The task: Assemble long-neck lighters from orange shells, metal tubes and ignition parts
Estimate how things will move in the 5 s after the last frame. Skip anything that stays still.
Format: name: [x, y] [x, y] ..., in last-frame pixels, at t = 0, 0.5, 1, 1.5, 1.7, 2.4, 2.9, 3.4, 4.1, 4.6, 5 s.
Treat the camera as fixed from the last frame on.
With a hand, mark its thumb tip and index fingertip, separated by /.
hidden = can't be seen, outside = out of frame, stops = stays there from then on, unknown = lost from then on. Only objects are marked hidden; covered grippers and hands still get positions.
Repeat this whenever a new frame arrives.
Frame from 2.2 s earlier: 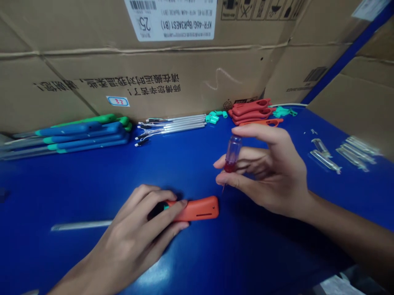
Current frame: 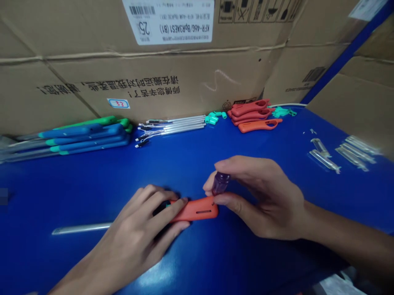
purple-handled screwdriver: [219, 187] [221, 187] [212, 184] [225, 185] [222, 182] [221, 190] [223, 187] [215, 210] [233, 197] [211, 184] [225, 189]
right hand: [221, 202]/[215, 169] [221, 204]/[222, 170] [217, 200]/[207, 157] [208, 204]/[206, 170] [208, 202]/[216, 202] [204, 211]/[217, 208] [214, 202]/[212, 210] [208, 205]/[223, 213] [211, 208]/[214, 214] [208, 200]/[217, 205] [207, 197]/[223, 204]

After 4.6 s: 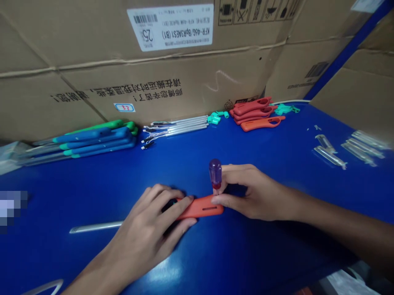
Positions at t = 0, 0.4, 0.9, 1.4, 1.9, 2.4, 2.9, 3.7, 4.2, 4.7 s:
purple-handled screwdriver: [216, 182] [230, 187] [214, 182] [232, 195] [219, 196] [233, 189] [246, 196] [247, 211] [235, 179] [235, 170]
left hand: [190, 218]/[194, 202] [191, 218]/[195, 202] [190, 217]/[194, 195] [189, 217]/[189, 188] [189, 215]/[190, 192] [184, 219]/[192, 195] [184, 218]/[195, 202] [184, 217]/[192, 201] stops
right hand: [214, 198]/[222, 202] [212, 195]/[229, 201] [217, 199]/[216, 207] [212, 201]/[235, 204] [221, 200]/[220, 210] [216, 198]/[230, 204] [208, 200]/[241, 203] [224, 200]/[219, 213] [212, 195]/[230, 203] [209, 194]/[229, 203]

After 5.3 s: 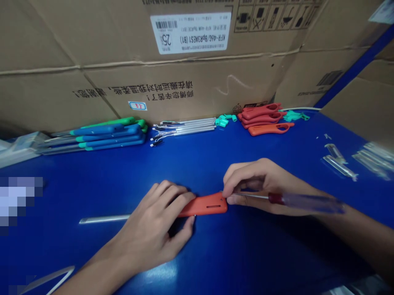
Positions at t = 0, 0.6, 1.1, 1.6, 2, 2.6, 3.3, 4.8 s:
assembled orange long-neck lighter: [193, 206] [194, 206] [193, 207] [194, 207] [194, 207] [194, 207] [194, 208] [126, 158]
purple-handled screwdriver: [278, 198] [250, 179] [238, 182] [228, 180] [234, 186] [233, 181] [241, 182] [298, 178]
left hand: [189, 215]/[197, 201] [190, 215]/[198, 201] [190, 214]/[198, 200] [190, 215]/[198, 201] [190, 215]/[198, 202] [190, 215]/[199, 202] [189, 215]/[198, 202] [128, 162]/[125, 151]
right hand: [228, 202]/[227, 202] [227, 194]/[227, 192] [226, 192]/[222, 198] [219, 200]/[224, 203] [213, 199]/[238, 205] [225, 198]/[223, 208] [220, 194]/[241, 204] [234, 167]/[267, 187]

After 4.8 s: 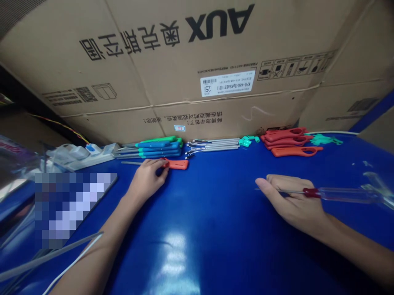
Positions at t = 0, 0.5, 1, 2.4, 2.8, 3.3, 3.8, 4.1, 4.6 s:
assembled orange long-neck lighter: [169, 165] hidden hidden [160, 159] stops
purple-handled screwdriver: [314, 193] [318, 197] [316, 198] [313, 200] [288, 182] [281, 188] [281, 188] [282, 188] [304, 180]
right hand: [257, 179]/[287, 200] [260, 180]/[291, 203] [259, 180]/[291, 202] [258, 182]/[290, 204] [245, 177]/[271, 192] [242, 184]/[267, 197] [242, 183]/[266, 196] [243, 182]/[265, 197] [260, 170]/[280, 179]

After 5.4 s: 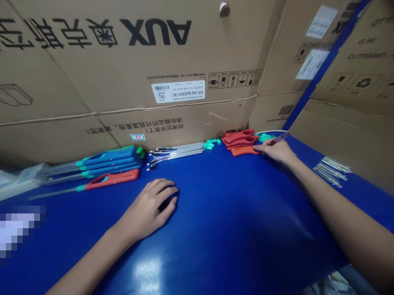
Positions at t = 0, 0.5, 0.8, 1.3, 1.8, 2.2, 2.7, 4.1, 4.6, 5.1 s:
purple-handled screwdriver: [275, 141] [250, 161] [247, 170] [237, 175] [246, 171] [241, 179] [244, 180] [238, 185] [239, 187] [241, 186]
orange shell half with slot: [247, 150] [189, 198] [186, 198] [183, 196] [183, 191] [186, 197] [185, 193] [171, 186] [171, 186] [180, 204]
plain orange shell half: [247, 152] [189, 202] [186, 202] [184, 200] [184, 196] [186, 201] [186, 199] [184, 204] [184, 204] [191, 212]
left hand: [175, 199]/[179, 193] [181, 208]/[179, 199] [177, 205]/[179, 193] [174, 205]/[178, 196] [172, 200]/[177, 193] [173, 205]/[180, 195] [172, 202]/[177, 193] [163, 191]/[166, 192] [169, 200]/[170, 197] [178, 218]/[181, 211]
right hand: [252, 144]/[252, 144] [219, 170]/[241, 176] [217, 175]/[234, 179] [210, 181]/[226, 192] [215, 172]/[228, 187] [210, 182]/[223, 196] [216, 181]/[235, 191] [215, 184]/[235, 188] [215, 185]/[234, 189] [214, 183]/[232, 191]

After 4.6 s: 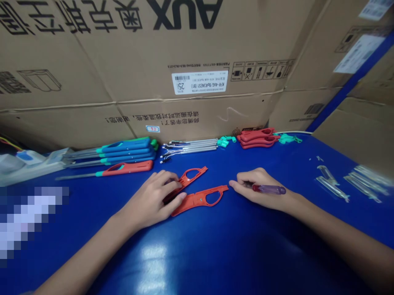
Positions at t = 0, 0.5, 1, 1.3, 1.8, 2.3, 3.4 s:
purple-handled screwdriver: [258, 188] [262, 187] [264, 186] [265, 182] [257, 180] [258, 185] [326, 119]
orange shell half with slot: [184, 180] [193, 199] [211, 203] [213, 203] [212, 202] [213, 204] [210, 199]
plain orange shell half: [197, 200] [204, 209] [224, 193] [224, 192] [219, 190] [212, 189] [207, 186]
left hand: [182, 194]/[183, 191] [192, 213]/[194, 206] [210, 276]/[225, 237] [200, 212]/[206, 204] [200, 217]/[201, 206] [199, 214]/[202, 209] [197, 210]/[197, 205]
right hand: [231, 183]/[253, 190] [230, 181]/[250, 192] [231, 179]/[249, 192] [237, 181]/[260, 187] [237, 183]/[256, 186] [231, 182]/[250, 189] [286, 122]/[287, 121]

